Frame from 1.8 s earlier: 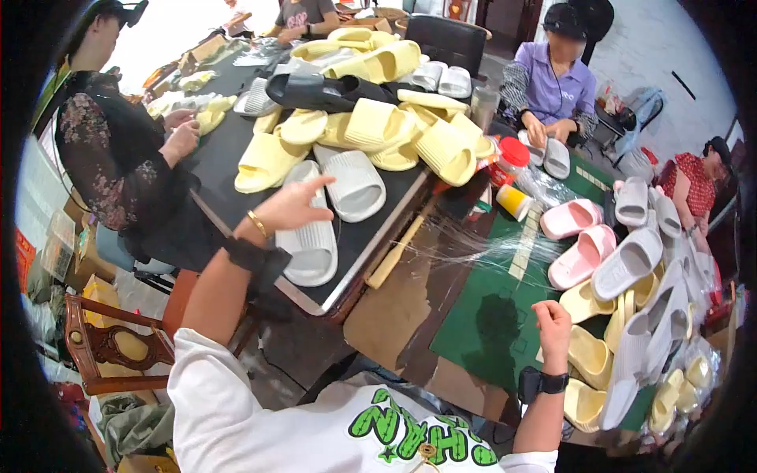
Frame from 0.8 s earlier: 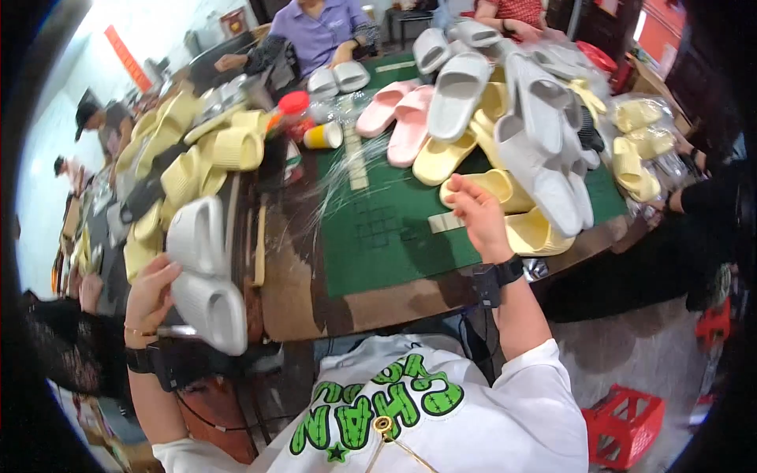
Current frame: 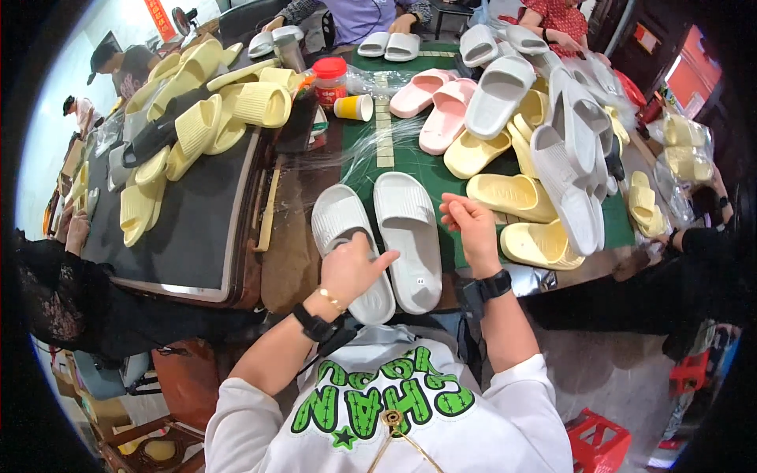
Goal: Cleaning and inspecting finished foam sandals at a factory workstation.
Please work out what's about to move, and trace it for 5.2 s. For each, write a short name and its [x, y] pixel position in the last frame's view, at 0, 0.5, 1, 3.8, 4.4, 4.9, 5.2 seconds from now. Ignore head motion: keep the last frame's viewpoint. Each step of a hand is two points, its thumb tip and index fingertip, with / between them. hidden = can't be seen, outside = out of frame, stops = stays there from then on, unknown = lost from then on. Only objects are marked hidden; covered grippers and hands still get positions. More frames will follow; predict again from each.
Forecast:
light grey foam sandal: [351, 251] [334, 229] [344, 235] [354, 244] stops
thin clear plastic tie: [438, 199] [519, 179] [581, 195] [409, 258] [371, 274] [383, 314] [382, 249]
left hand: [394, 255]/[362, 253] [366, 216]/[345, 229] [375, 246]/[358, 235] [345, 248]/[362, 251] [317, 244]/[331, 262] [355, 315]/[346, 332] [356, 256]/[339, 269]
right hand: [452, 204]/[443, 197] [535, 186]/[529, 182] [596, 206]/[589, 197] [475, 318]/[456, 294] [416, 293]/[420, 291] [407, 304]/[417, 307] [412, 252]/[417, 255]

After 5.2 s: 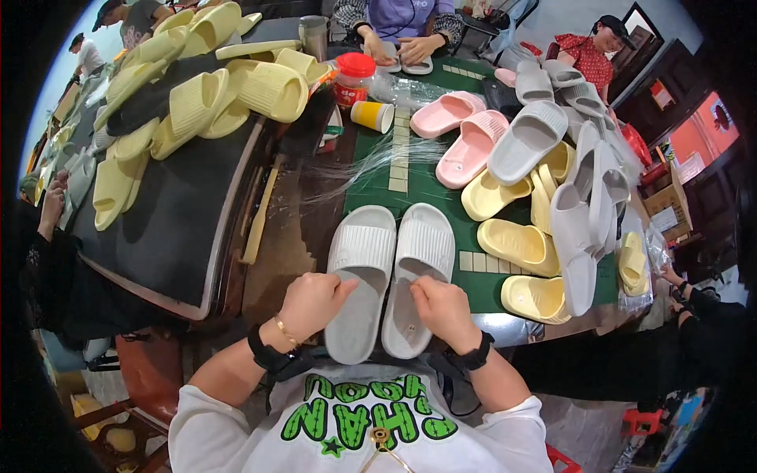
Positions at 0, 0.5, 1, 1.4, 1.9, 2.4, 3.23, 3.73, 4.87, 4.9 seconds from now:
thin clear plastic tie: [383, 281] [392, 248] [372, 243] [354, 214] [345, 213] [356, 209] [385, 221] [405, 230] [394, 215] [395, 217]
left hand: [354, 286]/[333, 294] [347, 247]/[339, 236] [339, 234]/[331, 227] [342, 223]/[342, 216] [335, 221]/[340, 205] [351, 214]/[349, 211] [416, 221]/[411, 219] [390, 229]/[387, 228] [388, 219]/[387, 220] [389, 219]/[387, 219]
right hand: [414, 290]/[418, 292] [441, 277]/[442, 256] [427, 297]/[429, 278] [406, 291]/[422, 264] [403, 291]/[421, 262] [401, 292]/[417, 266] [398, 288]/[411, 271] [414, 310]/[420, 305] [404, 228]/[402, 219] [403, 229]/[400, 222]

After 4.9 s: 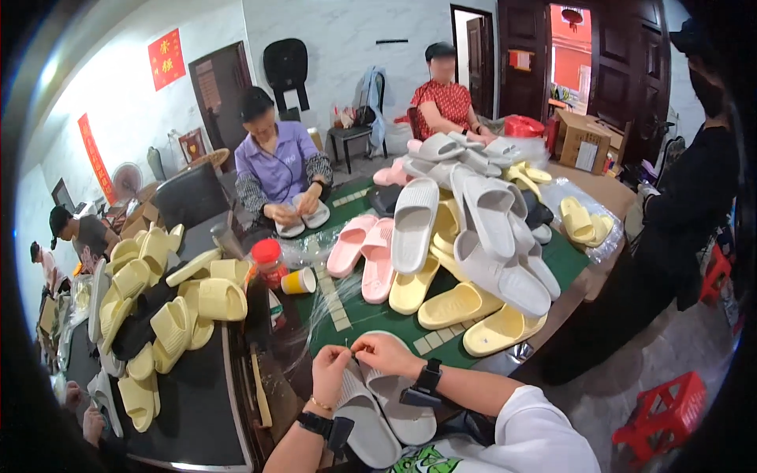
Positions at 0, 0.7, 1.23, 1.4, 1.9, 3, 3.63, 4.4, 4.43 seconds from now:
thin clear plastic tie: [350, 349] [351, 350] [354, 350] [354, 350] [354, 350] [367, 349] [370, 344] [363, 353] [362, 354]
left hand: [347, 353]/[346, 353] [342, 349]/[346, 348] [347, 354]/[350, 351] [348, 355]/[349, 351] [351, 355]/[351, 351] [366, 353]/[365, 351] [366, 349]/[366, 348] [360, 358]/[361, 357] [360, 358]/[361, 357]
right hand: [360, 354]/[356, 350] [361, 353]/[359, 350] [363, 353]/[360, 349] [364, 352]/[361, 350] [363, 352]/[361, 349] [375, 349]/[376, 349] [374, 349]/[375, 350] [366, 357]/[365, 356] [366, 358]/[365, 357]

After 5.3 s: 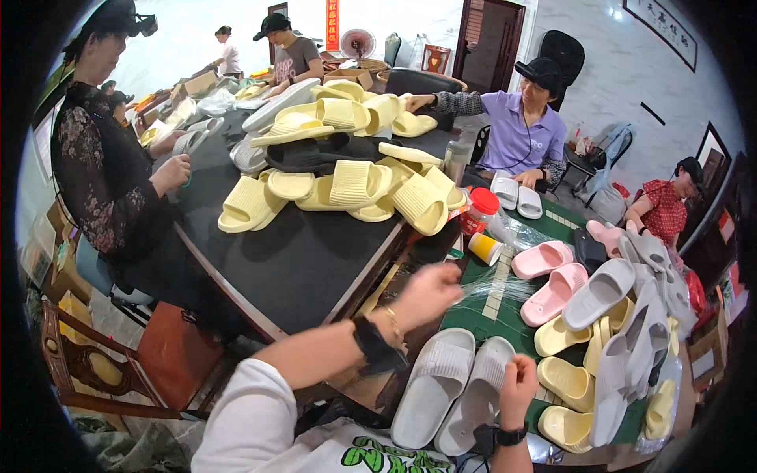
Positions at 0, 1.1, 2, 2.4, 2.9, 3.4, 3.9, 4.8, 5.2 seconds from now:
light grey foam sandal: [477, 394] [643, 288] [651, 305] stops
light grey foam sandal: [433, 385] [603, 295] [628, 277] stops
yellow ribbed foam sandal: [349, 187] [371, 142] [474, 356] [480, 368] [492, 367] [526, 361] [569, 326] [482, 356] [455, 362]
yellow foam sandal: [290, 184] [330, 212] [429, 380] [407, 391] [445, 387] [474, 404] [462, 371] [448, 364] [402, 381]
left hand: [458, 292]/[456, 272] [316, 162]/[333, 151] [447, 361]/[443, 367] [423, 383]/[425, 380] [427, 441]/[455, 408] [429, 414]/[445, 380] [439, 384]/[453, 361] [417, 354]/[424, 347] [384, 364]/[365, 345]
right hand: [510, 366]/[509, 365] [650, 325]/[654, 325] [479, 400]/[487, 375] [506, 403]/[510, 384] [516, 409]/[523, 389] [545, 410]/[557, 386] [564, 405]/[578, 380] [449, 428]/[460, 402] [479, 380]/[494, 361]

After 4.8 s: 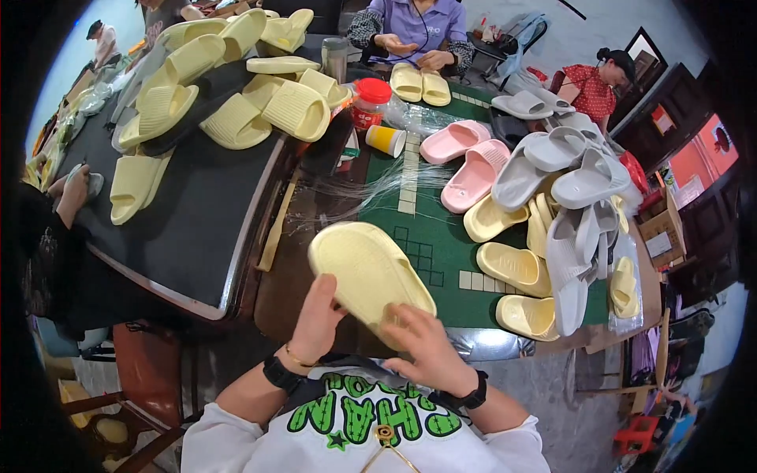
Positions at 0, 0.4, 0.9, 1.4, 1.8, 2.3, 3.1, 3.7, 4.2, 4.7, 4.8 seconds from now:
yellow ribbed foam sandal: [400, 263] [379, 270] [424, 294] [415, 283] [420, 287] [419, 285] [422, 285] [420, 278] stops
yellow foam sandal: [369, 279] [331, 310] [366, 301] [365, 289] stops
thin clear plastic tie: hidden hidden hidden hidden hidden hidden [355, 200] [356, 136] [342, 103] [347, 103] [356, 126]
left hand: [332, 278]/[340, 266] [304, 299]/[282, 284] [356, 291]/[345, 255] [351, 259]/[345, 245] [353, 205]/[346, 204] [350, 189]/[350, 187] [338, 186]/[337, 188] [351, 145]/[350, 145] [333, 111]/[332, 103] [337, 113]/[334, 102] [343, 118]/[342, 108]
right hand: [396, 350]/[395, 319] [413, 285]/[423, 260] [441, 317]/[445, 305] [434, 310]/[442, 290] [451, 295]/[456, 287] [442, 297]/[442, 297] [437, 296]/[437, 297] [453, 293]/[452, 293] stops

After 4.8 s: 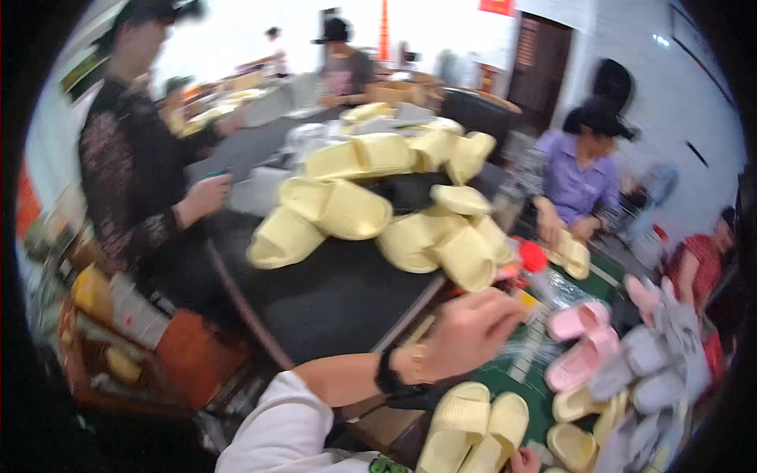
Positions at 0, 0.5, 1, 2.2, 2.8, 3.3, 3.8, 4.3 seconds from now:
thin clear plastic tie: [521, 325] [505, 401] [475, 446] outside [446, 467] [474, 431] [477, 436] [487, 430]
left hand: [515, 316]/[519, 309] [493, 401]/[497, 399] [451, 448]/[457, 448] [411, 469]/[427, 469] [414, 462]/[430, 460] [435, 438]/[456, 431] [451, 445]/[460, 439] [438, 440]/[459, 434]
right hand: [512, 450]/[511, 451] [527, 447]/[542, 434] [487, 454]/[490, 445] outside outside [481, 451]/[487, 440] [488, 453]/[495, 437] [500, 442]/[517, 426]

